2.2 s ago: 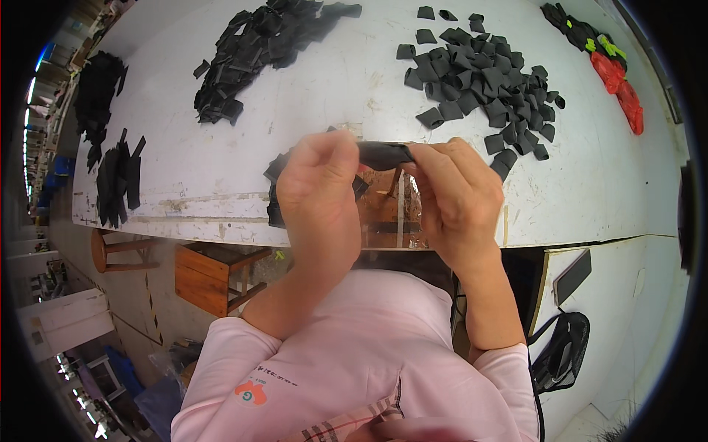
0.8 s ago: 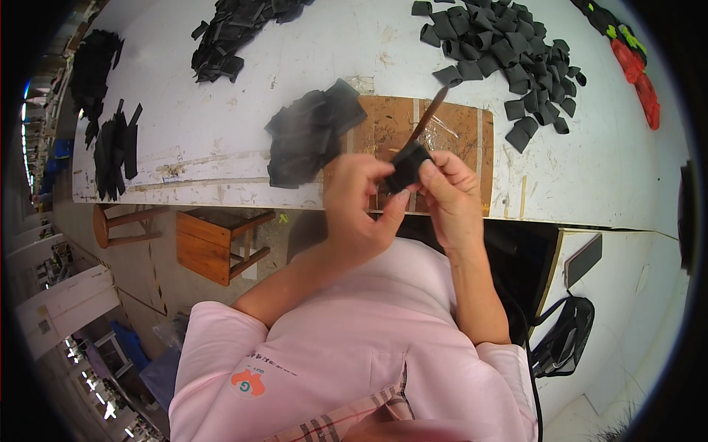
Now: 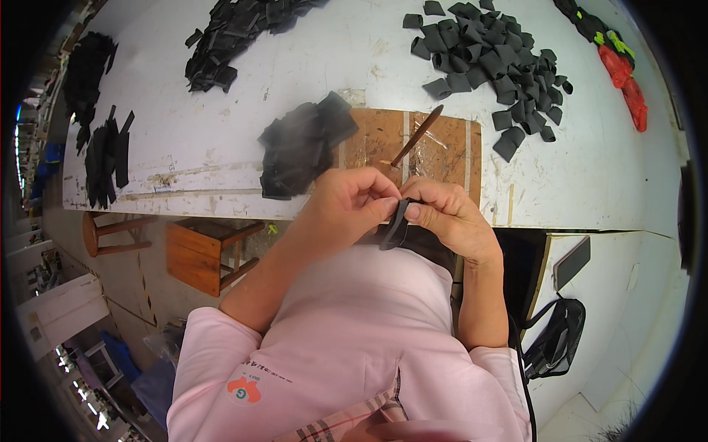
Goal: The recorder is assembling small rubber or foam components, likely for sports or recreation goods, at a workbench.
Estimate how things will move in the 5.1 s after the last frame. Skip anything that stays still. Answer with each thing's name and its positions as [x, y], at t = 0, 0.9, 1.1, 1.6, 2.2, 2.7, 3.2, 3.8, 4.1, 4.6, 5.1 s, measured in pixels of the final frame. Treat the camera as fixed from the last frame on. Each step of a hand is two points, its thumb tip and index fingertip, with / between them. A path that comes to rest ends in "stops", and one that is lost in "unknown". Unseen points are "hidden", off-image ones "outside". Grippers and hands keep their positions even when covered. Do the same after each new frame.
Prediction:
black fabric sleeve piece: [398, 223] [397, 228] [392, 226] [394, 157] [422, 147] [399, 132] [422, 142] [396, 123] [406, 125] hidden hidden
black fabric sleeve piece: hidden hidden hidden hidden hidden hidden hidden hidden hidden [340, 114] [398, 175]
left hand: [395, 203]/[399, 203] [387, 211]/[388, 210] [387, 222]/[388, 217] [384, 169]/[382, 166] [390, 128]/[406, 113] [373, 116]/[399, 104] [422, 133]/[425, 106] [356, 107]/[370, 101] [365, 118]/[368, 108] [351, 137]/[347, 133] [362, 173]/[366, 159]
right hand: [406, 213]/[402, 214] [407, 215]/[401, 217] [399, 217]/[401, 216] [406, 176]/[408, 169] [451, 118]/[444, 148] [425, 110]/[425, 140] [413, 155]/[437, 123] [417, 138]/[422, 122] [420, 134]/[428, 126] [417, 175]/[411, 182] [408, 163]/[397, 167]

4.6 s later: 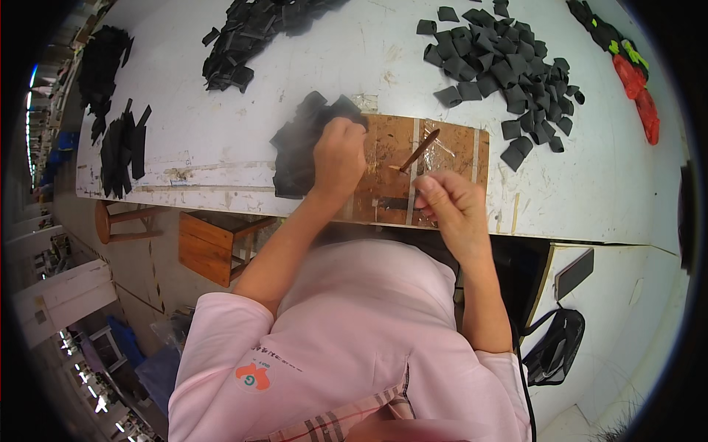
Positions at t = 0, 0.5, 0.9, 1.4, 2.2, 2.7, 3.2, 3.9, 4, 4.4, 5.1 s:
black fabric sleeve piece: [353, 118] [405, 181] [401, 180] [398, 175] [427, 157] [423, 144] [412, 134] [418, 143] [412, 139] [418, 142] [419, 141]
left hand: [362, 141]/[359, 136] [370, 178]/[375, 165] [390, 185]/[389, 189] [392, 177]/[390, 177] [391, 142]/[412, 124] [406, 134]/[400, 88] [390, 116]/[400, 113] [391, 137]/[389, 119] [401, 130]/[396, 102] [408, 147]/[405, 135] [413, 138]/[413, 129]
right hand: [422, 181]/[418, 187] [415, 170]/[404, 173] [401, 184]/[402, 183] [406, 182]/[408, 173] [457, 120]/[445, 151] [434, 120]/[431, 144] [406, 155]/[434, 124] [432, 150]/[431, 135] [431, 156]/[431, 139] [433, 154]/[438, 137] [418, 157]/[423, 132]

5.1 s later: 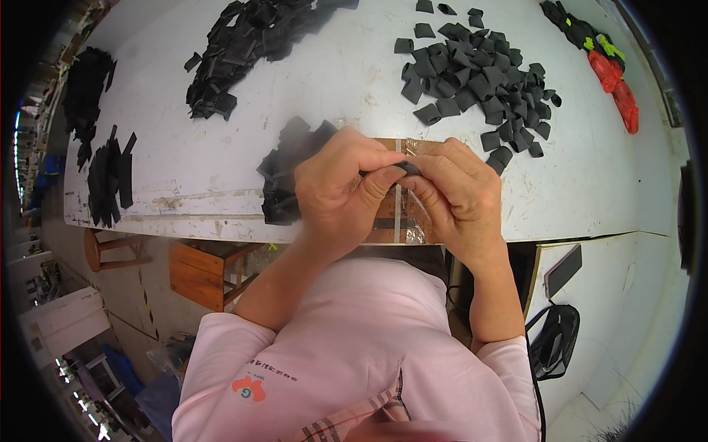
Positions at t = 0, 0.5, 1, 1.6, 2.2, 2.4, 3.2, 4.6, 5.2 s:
black fabric sleeve piece: [403, 169] [403, 164] [417, 165] [418, 168] [473, 124] [465, 132] [458, 146] hidden hidden
black fabric sleeve piece: hidden hidden hidden hidden hidden hidden hidden [300, 130] [398, 195]
left hand: [397, 167]/[397, 159] [400, 180]/[398, 154] [389, 179]/[391, 173] [403, 177]/[401, 174] [445, 163]/[435, 133] [434, 145]/[436, 131] [440, 155]/[436, 132] [293, 127]/[288, 123] [376, 195]/[373, 185]
right hand: [403, 183]/[406, 159] [421, 178]/[423, 161] [426, 170]/[429, 164] [425, 171]/[437, 163] [489, 140]/[470, 152] [473, 151]/[449, 164] [480, 147]/[456, 141] [452, 182]/[446, 180] [396, 207]/[403, 203]

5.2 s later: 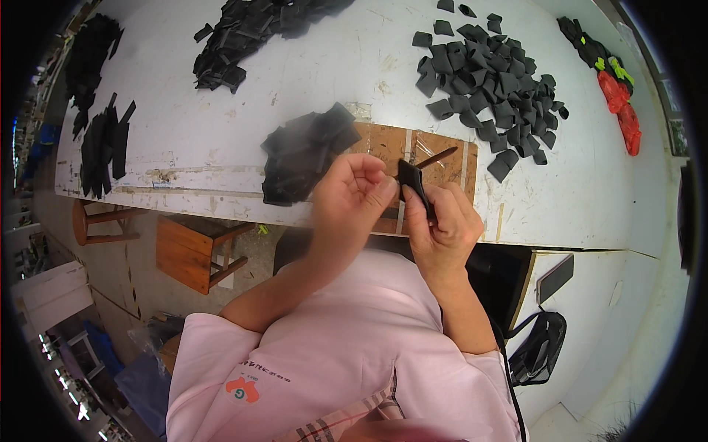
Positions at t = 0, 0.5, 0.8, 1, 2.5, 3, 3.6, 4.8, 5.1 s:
black fabric sleeve piece: [413, 186] [410, 194] [399, 198] [374, 209] [425, 184] [431, 196] [436, 160] [434, 154] [423, 146]
heap of open black fabric sleeves: [493, 88] [493, 88] [499, 83] [499, 76] [513, 69] stops
left hand: [391, 183]/[388, 172] [406, 187]/[404, 187] [390, 204]/[387, 201] [361, 209]/[361, 208] [411, 183]/[404, 170] [403, 177]/[416, 161] [421, 136]/[412, 97] [434, 160]/[443, 151] [380, 130]/[377, 110]
right hand: [409, 197]/[417, 194] [411, 211]/[424, 194] [461, 117]/[459, 111] [481, 91]/[482, 88] [436, 191]/[442, 181] [456, 178]/[446, 203] [454, 136]/[441, 147] [433, 168]/[440, 157] [437, 160]/[442, 154]

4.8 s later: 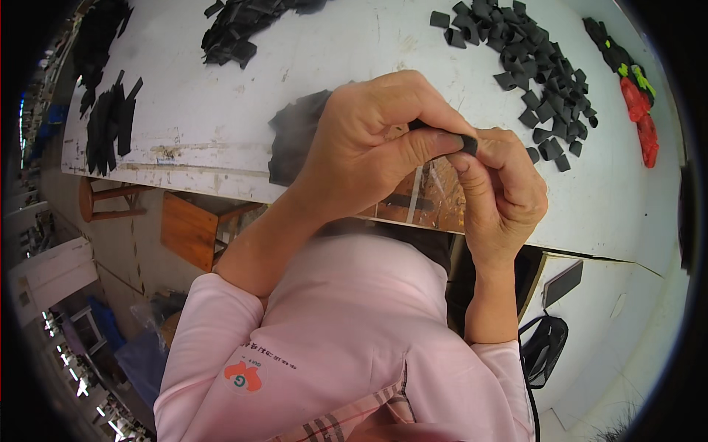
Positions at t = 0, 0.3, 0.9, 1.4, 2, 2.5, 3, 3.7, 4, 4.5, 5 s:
black fabric sleeve piece: [454, 139] [441, 130] hidden hidden hidden hidden hidden hidden hidden hidden hidden
black fabric sleeve piece: hidden hidden [410, 155] [430, 171] [422, 167] [427, 178] [430, 187] [443, 158] [445, 154] [440, 133] [437, 140]
left hand: [454, 146]/[463, 137] [394, 111]/[393, 90] [382, 159]/[393, 162] [411, 200]/[401, 178] [408, 190]/[406, 180] [410, 180]/[404, 176] [418, 189]/[422, 176] [413, 140]/[432, 126] [433, 136]/[436, 98] [412, 111]/[414, 105] [420, 123]/[427, 106]
right hand: [451, 154]/[460, 144] [456, 146]/[462, 140] [440, 170]/[413, 189] [449, 183]/[441, 180] [430, 184]/[425, 176] [426, 192]/[439, 190] [432, 185]/[439, 184] [472, 136]/[450, 153] [463, 126]/[450, 150] [440, 163]/[463, 143] [449, 160]/[456, 143]

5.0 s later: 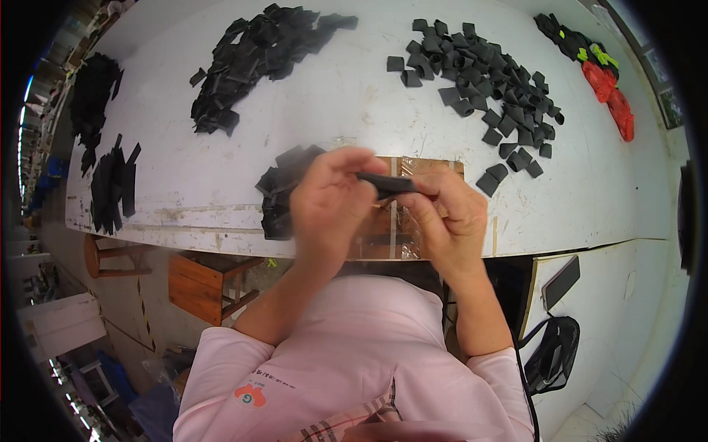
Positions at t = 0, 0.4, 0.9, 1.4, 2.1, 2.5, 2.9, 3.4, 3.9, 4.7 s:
black fabric sleeve piece: hidden hidden [355, 164] [393, 251] [400, 221] [392, 205] [399, 216] [402, 190] [382, 176] [394, 185]
left hand: [368, 175]/[373, 158] [382, 186]/[388, 181] [355, 182]/[351, 174] [385, 225]/[386, 233] [387, 225]/[384, 225] [376, 208]/[376, 204] [384, 209]/[384, 194] [378, 192]/[384, 169] [345, 164]/[355, 152] [388, 183]/[400, 174]
right hand: [403, 199]/[407, 183] [413, 192]/[417, 188] [434, 194]/[421, 202] [399, 224]/[402, 211] [411, 221]/[429, 206] [406, 220]/[403, 212] [430, 214]/[416, 221] [414, 173]/[408, 188] [393, 203]/[412, 176] [404, 196]/[407, 184]

